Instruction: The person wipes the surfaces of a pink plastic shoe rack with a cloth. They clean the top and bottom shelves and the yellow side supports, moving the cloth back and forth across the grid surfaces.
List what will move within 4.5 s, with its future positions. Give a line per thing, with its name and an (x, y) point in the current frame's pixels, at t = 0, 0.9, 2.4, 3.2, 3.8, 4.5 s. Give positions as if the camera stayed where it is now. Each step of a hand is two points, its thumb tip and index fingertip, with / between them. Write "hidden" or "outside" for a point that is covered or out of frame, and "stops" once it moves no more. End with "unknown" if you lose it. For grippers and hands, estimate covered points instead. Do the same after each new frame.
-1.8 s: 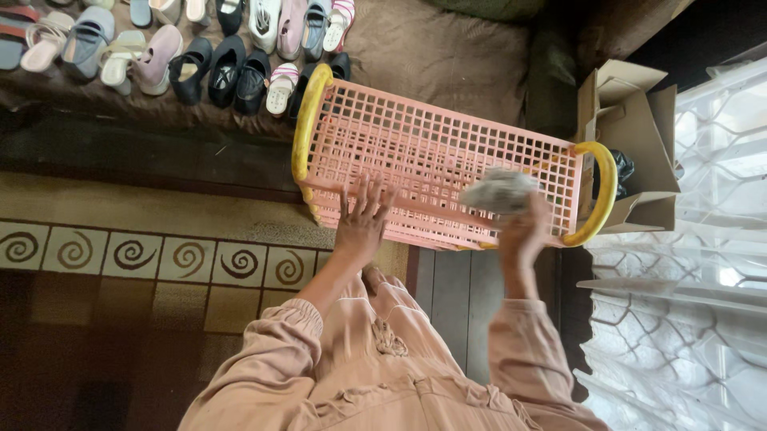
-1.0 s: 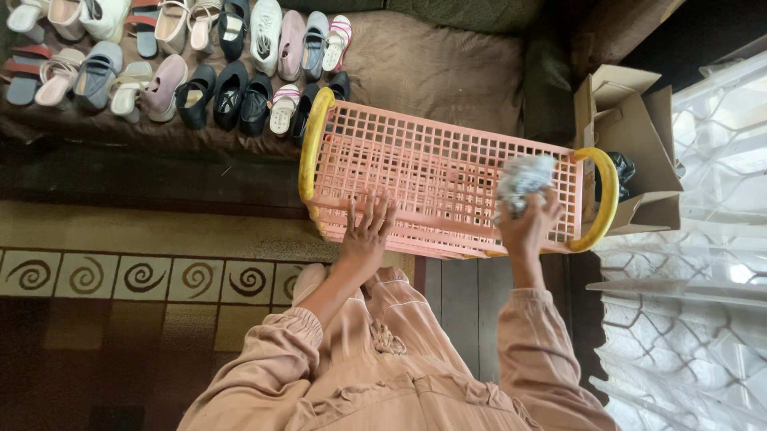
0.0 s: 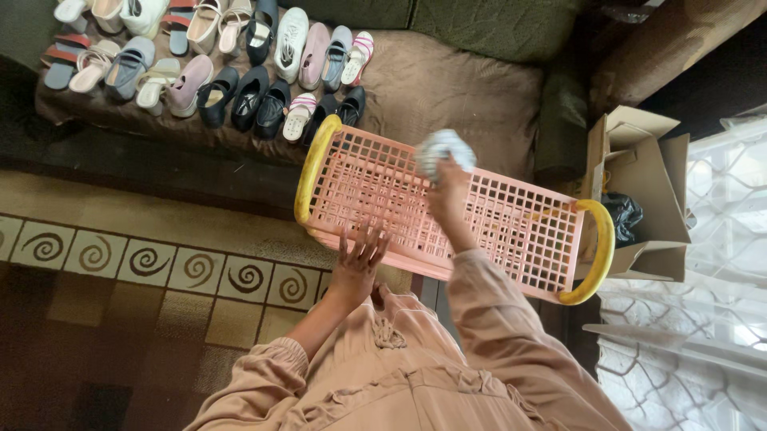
grey checked cloth: (445, 153) (339, 161) (465, 239) (531, 252) (493, 225) (454, 171)
left hand: (380, 282)/(385, 236) (382, 274)/(381, 233) (385, 270)/(392, 233) (386, 269)/(386, 232) (374, 267)/(380, 235) (371, 278)/(368, 239)
right hand: (434, 185)/(433, 172) (355, 190)/(331, 176) (475, 274)/(467, 254) (520, 292)/(516, 263) (489, 264)/(483, 238) (437, 202)/(435, 178)

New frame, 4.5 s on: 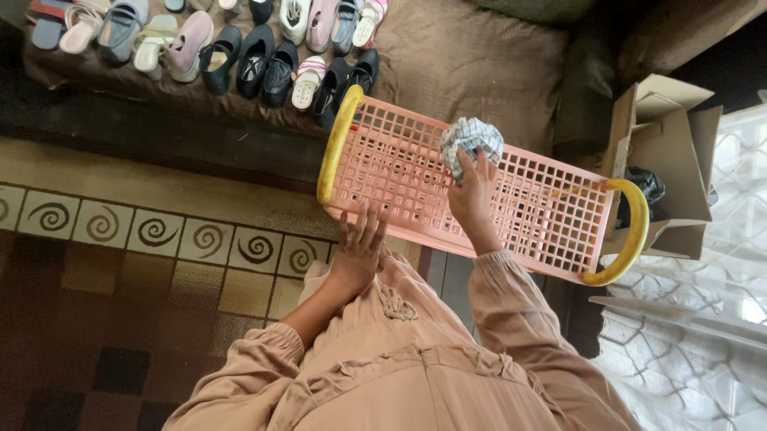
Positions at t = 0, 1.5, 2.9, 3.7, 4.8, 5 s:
grey checked cloth: (471, 144) (392, 118) (498, 168) (491, 202) (511, 209) (560, 222)
right hand: (452, 176)/(450, 150) (400, 155)/(380, 142) (485, 198)/(477, 180) (514, 217)/(509, 207) (517, 238)/(519, 210) (555, 243)/(560, 218)

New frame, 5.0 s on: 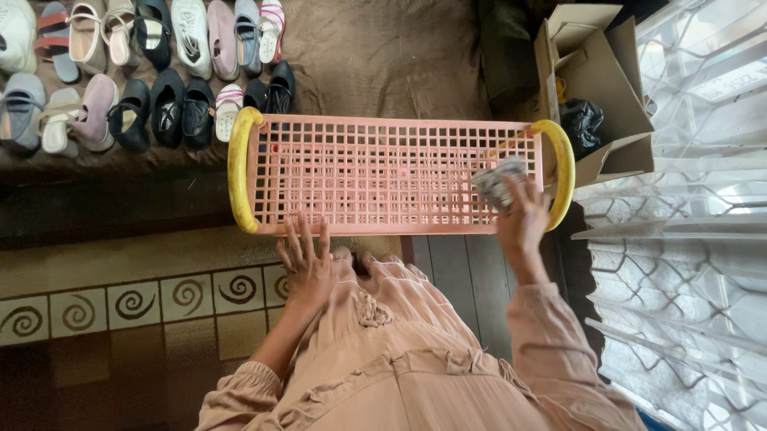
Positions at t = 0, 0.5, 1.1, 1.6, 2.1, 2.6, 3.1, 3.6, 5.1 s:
pink plastic shoe rack: (397, 175) (396, 176) (398, 173) (398, 173) (399, 174) (397, 172) (395, 171) (396, 173) (384, 164)
grey checked cloth: (500, 182) (441, 178) (380, 112) (304, 112) (272, 152) (327, 201) (413, 194) (504, 204) (512, 185)
right hand: (502, 203)/(498, 178) (457, 192)/(453, 169) (379, 124)/(382, 107) (309, 125)/(302, 103) (296, 171)/(272, 160) (345, 210)/(326, 199) (419, 212)/(408, 199) (500, 225)/(501, 201) (511, 202)/(528, 186)

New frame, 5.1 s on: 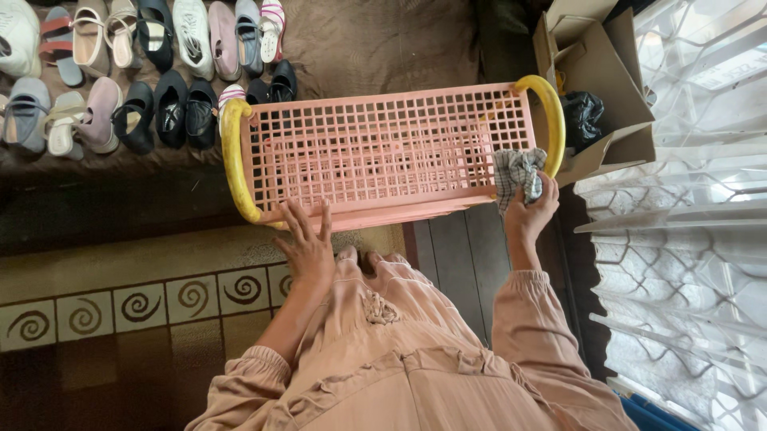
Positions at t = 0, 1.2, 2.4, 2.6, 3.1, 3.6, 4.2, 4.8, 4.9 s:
grey checked cloth: (519, 175) (395, 200) (293, 215) (306, 187) (418, 181) (387, 192) (513, 204) (544, 194) (553, 188)
left hand: (336, 247)/(325, 201) (317, 237)/(300, 199) (276, 236)/(265, 217) (269, 235)/(255, 218) (281, 233)/(272, 205) (294, 235)/(276, 198) (295, 233)/(268, 198) (301, 231)/(259, 200) (305, 231)/(260, 200)
right hand: (518, 192)/(536, 175) (423, 221)/(421, 195) (328, 229)/(303, 209) (321, 212)/(305, 187) (434, 197)/(439, 179) (399, 214)/(410, 193) (512, 215)/(533, 202) (551, 192)/(565, 183) (560, 185)/(576, 176)

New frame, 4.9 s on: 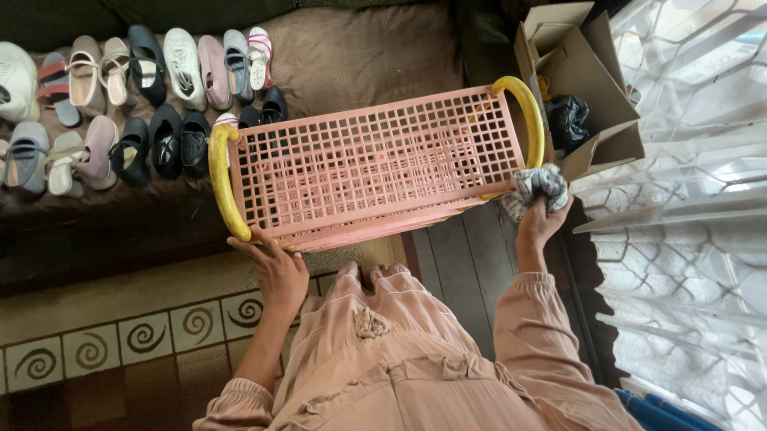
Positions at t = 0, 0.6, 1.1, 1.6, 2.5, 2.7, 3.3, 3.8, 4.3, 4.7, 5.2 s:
pink plastic shoe rack: (378, 168) (371, 168) (373, 168) (377, 165) (385, 168) (385, 168) (391, 150) (386, 155) (378, 154) stops
grey checked cloth: (536, 192) (502, 78) (525, 120) (430, 209) (423, 201) (481, 187) (453, 186) (336, 191) (346, 173) (345, 189) (338, 187)
left hand: (295, 252)/(249, 225) (336, 261)/(316, 224) (331, 265)/(325, 221) (326, 260)/(325, 218) (316, 256)/(313, 223) (282, 243)/(260, 227) (254, 179)/(247, 188) (252, 167)/(242, 174) (250, 168)/(238, 170) (249, 170)/(238, 173) (244, 170)/(233, 172)
right hand: (543, 188)/(557, 178) (496, 84)/(518, 64) (523, 138)/(536, 120) (433, 229)/(438, 211) (424, 217)/(435, 198) (476, 199)/(493, 187) (445, 195)/(465, 185) (344, 205)/(354, 185) (335, 204)/(347, 170) (375, 190)/(359, 180) (364, 201)/(356, 177)

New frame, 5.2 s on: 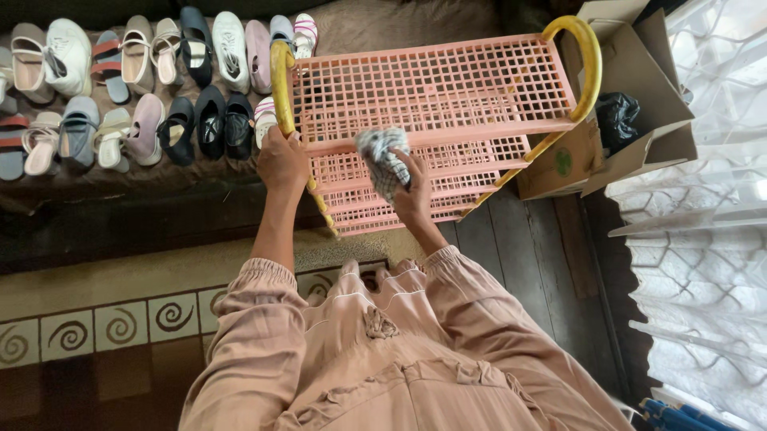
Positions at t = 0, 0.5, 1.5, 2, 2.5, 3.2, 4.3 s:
pink plastic shoe rack: (427, 126) (427, 125) (426, 116) (430, 112) (438, 110) stops
grey checked cloth: (383, 159) (548, 135) (475, 159) (521, 151) (517, 165) (423, 172) (479, 164)
left hand: (295, 134)/(284, 135) (297, 135)/(285, 134) (294, 137)/(284, 133) (343, 159)/(326, 127) (354, 181)/(348, 132) stops
right hand: (409, 175)/(402, 150) (540, 150)/(564, 135) (486, 149)/(500, 142) (520, 150)/(541, 139) (507, 173)/(517, 155) (430, 188)/(421, 170) (491, 161)/(488, 150)

